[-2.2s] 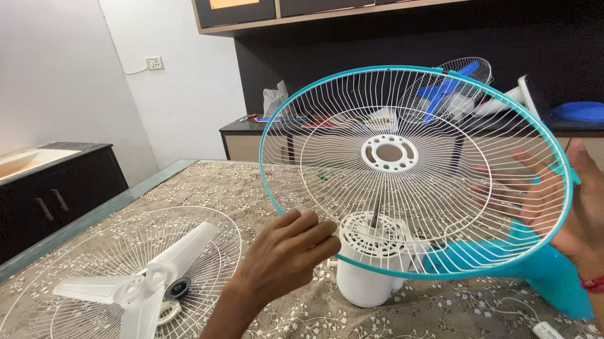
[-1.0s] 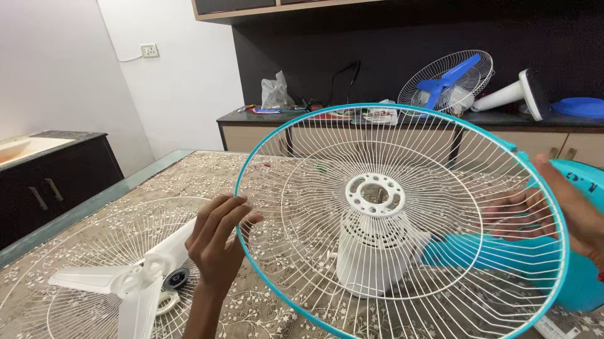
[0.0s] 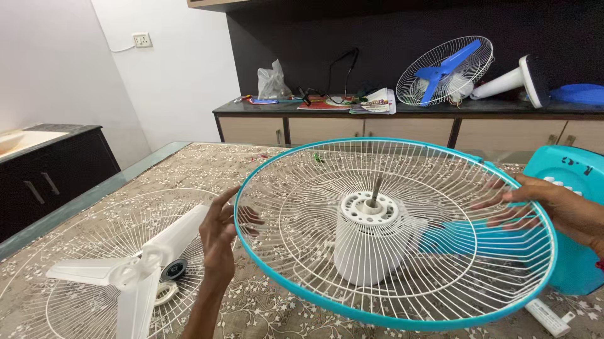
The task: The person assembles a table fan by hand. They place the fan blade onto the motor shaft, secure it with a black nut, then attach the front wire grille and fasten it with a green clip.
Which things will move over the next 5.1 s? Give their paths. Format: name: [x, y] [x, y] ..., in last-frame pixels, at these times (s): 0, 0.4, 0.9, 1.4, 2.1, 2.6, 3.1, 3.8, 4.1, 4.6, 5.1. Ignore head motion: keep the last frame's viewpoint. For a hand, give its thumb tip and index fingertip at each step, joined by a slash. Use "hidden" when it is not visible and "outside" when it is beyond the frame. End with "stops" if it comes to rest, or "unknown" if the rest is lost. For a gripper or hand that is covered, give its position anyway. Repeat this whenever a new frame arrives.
teal-rimmed wire fan grille: [376, 215] [378, 223] stops
left hand: [235, 224]/[236, 192] [230, 213]/[235, 195] [244, 224]/[260, 197] [244, 224]/[258, 202] [243, 221]/[264, 199] [247, 221]/[265, 205] [241, 225]/[273, 203] [248, 218]/[266, 205] [250, 216]/[262, 202] [238, 222]/[269, 201] [243, 215]/[269, 198]
right hand: [504, 194]/[513, 183] [507, 178]/[498, 171] [506, 169]/[483, 179] [518, 163]/[485, 170] [508, 169]/[486, 175] [510, 169]/[487, 178] [524, 164]/[505, 198] [521, 165]/[502, 184] [516, 161]/[490, 177] [516, 166]/[512, 185] [519, 178]/[525, 187]

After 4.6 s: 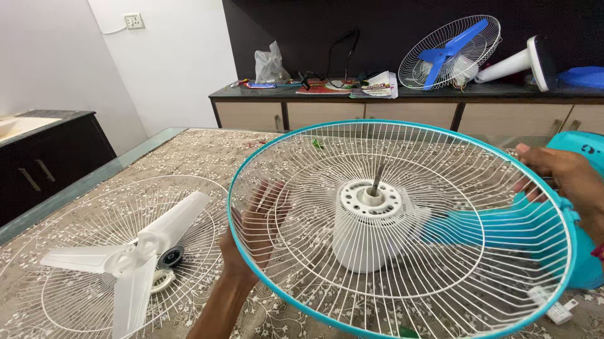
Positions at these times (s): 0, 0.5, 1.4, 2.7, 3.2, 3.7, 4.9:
teal-rimmed wire fan grille: [378, 207] [381, 207] [381, 208] [380, 210] [384, 211] [378, 211] [383, 220]
left hand: [236, 207]/[267, 187] [241, 201]/[267, 184] [241, 199]/[273, 185] [243, 211]/[259, 204] [249, 210]/[277, 198] [239, 207]/[279, 189] [302, 219]/[314, 214]
right hand: [522, 149]/[516, 169] [524, 161]/[529, 170] [517, 170]/[524, 189] [499, 180]/[518, 155] [442, 254]/[415, 213] [417, 249]/[395, 215] outside/[408, 312]

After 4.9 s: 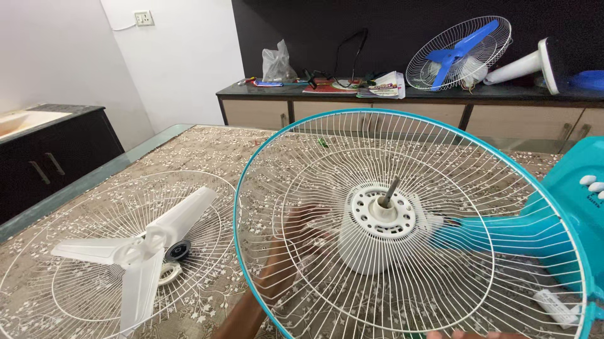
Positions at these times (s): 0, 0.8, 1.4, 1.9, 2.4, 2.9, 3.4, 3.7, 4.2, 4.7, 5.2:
teal-rimmed wire fan grille: [391, 218] [388, 211] [383, 205] stops
white three-blade fan propeller: [141, 249] [141, 249] [141, 249] [142, 243] [142, 243] [131, 238] [127, 242] stops
white plastic lock nut: [168, 272] [168, 272] [168, 272] [168, 272] [168, 272] [168, 272] [143, 279] [181, 247] [285, 158] [387, 171] [379, 192]
left hand: [308, 216]/[320, 211] [347, 265]/[344, 235] [300, 254]/[298, 237] [164, 241]/[156, 230] [166, 250]/[153, 248] [152, 247]/[148, 230] [154, 272]/[149, 260] [159, 269]/[154, 257] [265, 147]/[268, 161] [372, 160]/[371, 171] [363, 180]/[361, 177]
right hand: outside/[414, 312] outside/[404, 321] [457, 301]/[433, 269] [446, 227]/[439, 228] [441, 228]/[438, 233] [442, 231]/[441, 236] [446, 228]/[446, 228] [453, 222]/[452, 223] [436, 182]/[440, 149] [391, 189]/[385, 154] [386, 207]/[388, 184]

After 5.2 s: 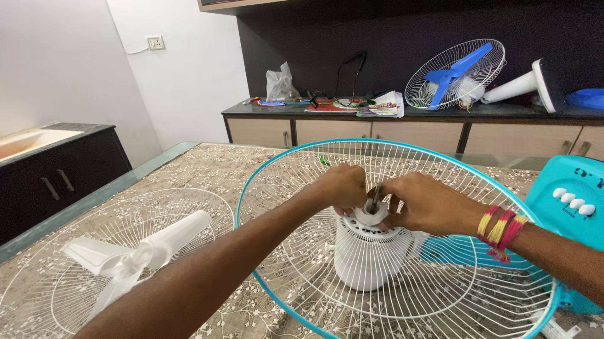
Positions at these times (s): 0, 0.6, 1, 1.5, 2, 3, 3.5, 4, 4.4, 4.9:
left hand: [358, 200]/[356, 197] [365, 224]/[368, 201] [357, 219]/[366, 196] [356, 219]/[367, 196] [356, 217]/[368, 197] [356, 219]/[359, 201] [359, 232]/[357, 197] [360, 232]/[355, 192] [359, 231]/[352, 194] [361, 232]/[349, 200]
right hand: [379, 228]/[381, 205] [383, 226]/[380, 204] [378, 224]/[375, 202] [381, 218]/[377, 202] [379, 226]/[378, 199] [383, 218]/[373, 200] [374, 226]/[381, 202] [381, 194]/[387, 194] [384, 210]/[384, 195] [381, 221]/[371, 188]

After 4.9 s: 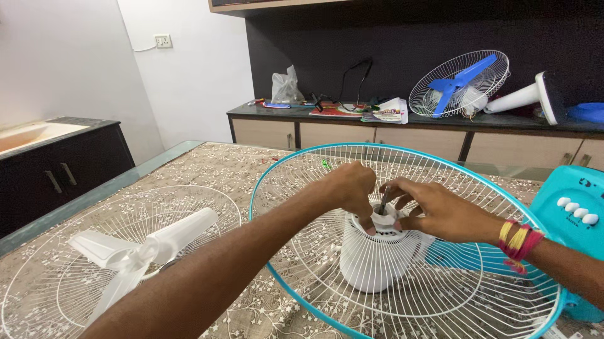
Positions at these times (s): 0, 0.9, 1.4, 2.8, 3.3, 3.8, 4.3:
left hand: [368, 236]/[357, 203] [367, 233]/[353, 204] [368, 235]/[356, 203] [364, 199]/[359, 197] [376, 232]/[359, 199] [369, 220]/[357, 204] [359, 194]/[362, 198]
right hand: [390, 225]/[380, 192] [412, 213]/[382, 189] [417, 208]/[389, 191] [420, 214]/[392, 191] [420, 209]/[395, 194] [412, 216]/[392, 198] [409, 222]/[392, 199]

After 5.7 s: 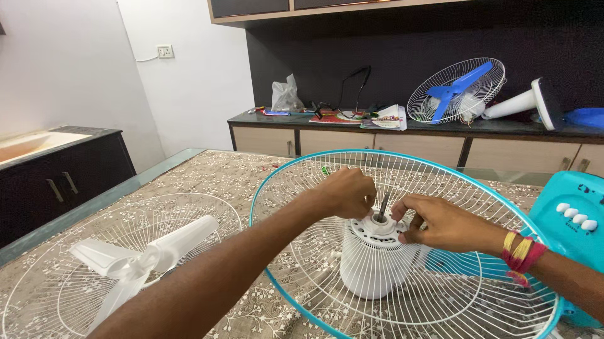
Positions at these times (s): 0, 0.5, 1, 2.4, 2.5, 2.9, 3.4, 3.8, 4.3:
left hand: [368, 215]/[366, 209] [367, 233]/[365, 210] [366, 215]/[367, 206] [364, 219]/[367, 214] [363, 211]/[365, 212] [360, 205]/[357, 207] [379, 240]/[357, 214] [380, 239]/[357, 217] [364, 231]/[362, 213]
right hand: [394, 241]/[395, 220] [396, 250]/[398, 225] [395, 247]/[389, 208] [395, 245]/[390, 208] [394, 247]/[389, 208] [394, 247]/[392, 212] [394, 248]/[392, 214] [393, 246]/[392, 213] [393, 246]/[393, 220]

